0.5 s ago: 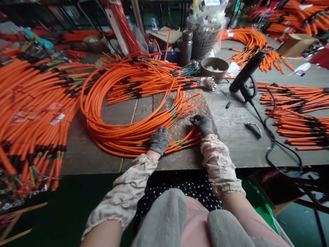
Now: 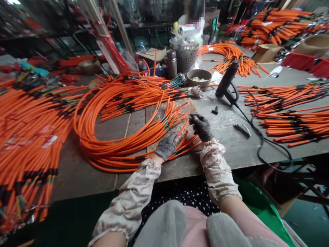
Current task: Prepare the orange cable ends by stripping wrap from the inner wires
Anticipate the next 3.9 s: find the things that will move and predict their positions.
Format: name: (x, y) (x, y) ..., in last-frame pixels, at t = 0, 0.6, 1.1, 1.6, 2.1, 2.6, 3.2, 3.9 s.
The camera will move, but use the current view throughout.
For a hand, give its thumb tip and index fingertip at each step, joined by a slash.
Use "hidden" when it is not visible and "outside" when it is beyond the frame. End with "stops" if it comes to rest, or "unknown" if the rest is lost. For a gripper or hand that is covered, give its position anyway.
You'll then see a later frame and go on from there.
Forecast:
handful of black heat-shrink sleeves: (194, 118) (183, 123) (182, 121) (193, 114) (186, 125) (193, 118) hidden hidden
right hand: (193, 116)/(190, 115) (182, 128)/(178, 127) (180, 119)/(180, 120) (197, 113)/(193, 111) (180, 127)/(177, 127) (194, 117)/(197, 115) (185, 125)/(184, 125) unknown

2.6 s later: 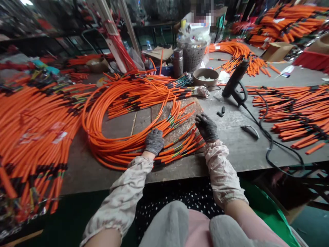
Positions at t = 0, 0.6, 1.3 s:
left hand: (162, 139)/(162, 134) (178, 141)/(178, 142) (164, 144)/(166, 139)
right hand: (201, 117)/(203, 115) (192, 125)/(191, 125) unknown

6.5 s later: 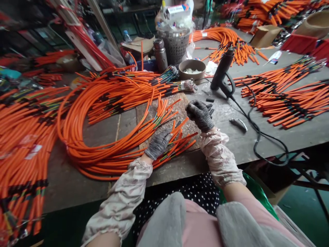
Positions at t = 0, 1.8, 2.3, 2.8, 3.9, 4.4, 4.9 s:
handful of black heat-shrink sleeves: (191, 108) (173, 116) (191, 112) (186, 120) (180, 122) (194, 110) (188, 101)
left hand: (171, 135)/(172, 133) (147, 134)/(146, 130) (168, 136)/(171, 129) (152, 143)/(153, 141) (160, 141)/(161, 137) (147, 150)/(149, 145) (144, 133)/(144, 131)
right hand: (189, 104)/(190, 108) (171, 117)/(173, 115) (191, 110)/(190, 113) (181, 117)/(182, 116) (176, 122)/(176, 124) (189, 111)/(188, 109) (182, 106)/(184, 99)

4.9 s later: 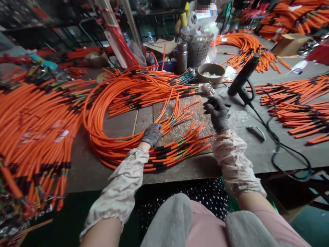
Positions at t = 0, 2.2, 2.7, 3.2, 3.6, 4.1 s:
handful of black heat-shrink sleeves: (211, 103) (195, 118) (198, 116) (196, 119) (191, 122) (173, 134)
left hand: (161, 130)/(161, 128) (180, 129)/(183, 129) unknown
right hand: (204, 107)/(206, 101) (196, 116)/(192, 115) (191, 121)/(189, 118) (190, 127)/(187, 123) (186, 130)/(182, 125) (167, 137)/(168, 131)

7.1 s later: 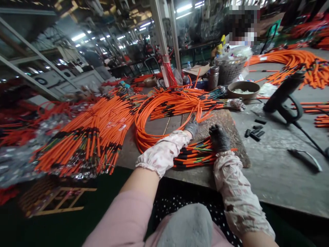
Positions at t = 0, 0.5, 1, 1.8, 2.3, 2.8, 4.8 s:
handful of black heat-shrink sleeves: (214, 130) (212, 126) (234, 122) hidden hidden hidden hidden
small bunch of black heat-shrink sleeves: (255, 132) (255, 132) (255, 132) (250, 130) (243, 119) (221, 121) (226, 108)
right hand: (215, 125)/(215, 126) (213, 124)/(213, 125) (236, 119)/(231, 121) (242, 130)/(248, 129) (240, 117)/(240, 120) (213, 125)/(217, 127) (232, 104)/(227, 107)

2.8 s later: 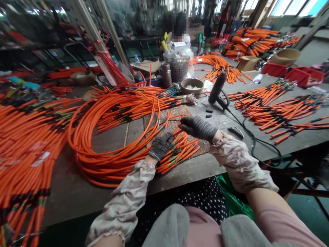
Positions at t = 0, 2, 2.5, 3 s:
small bunch of black heat-shrink sleeves: (186, 121) (187, 108) (178, 127) (193, 115)
right hand: (180, 126)/(184, 128) (192, 104)/(188, 106) (179, 120)/(178, 125) (185, 114)/(188, 112)

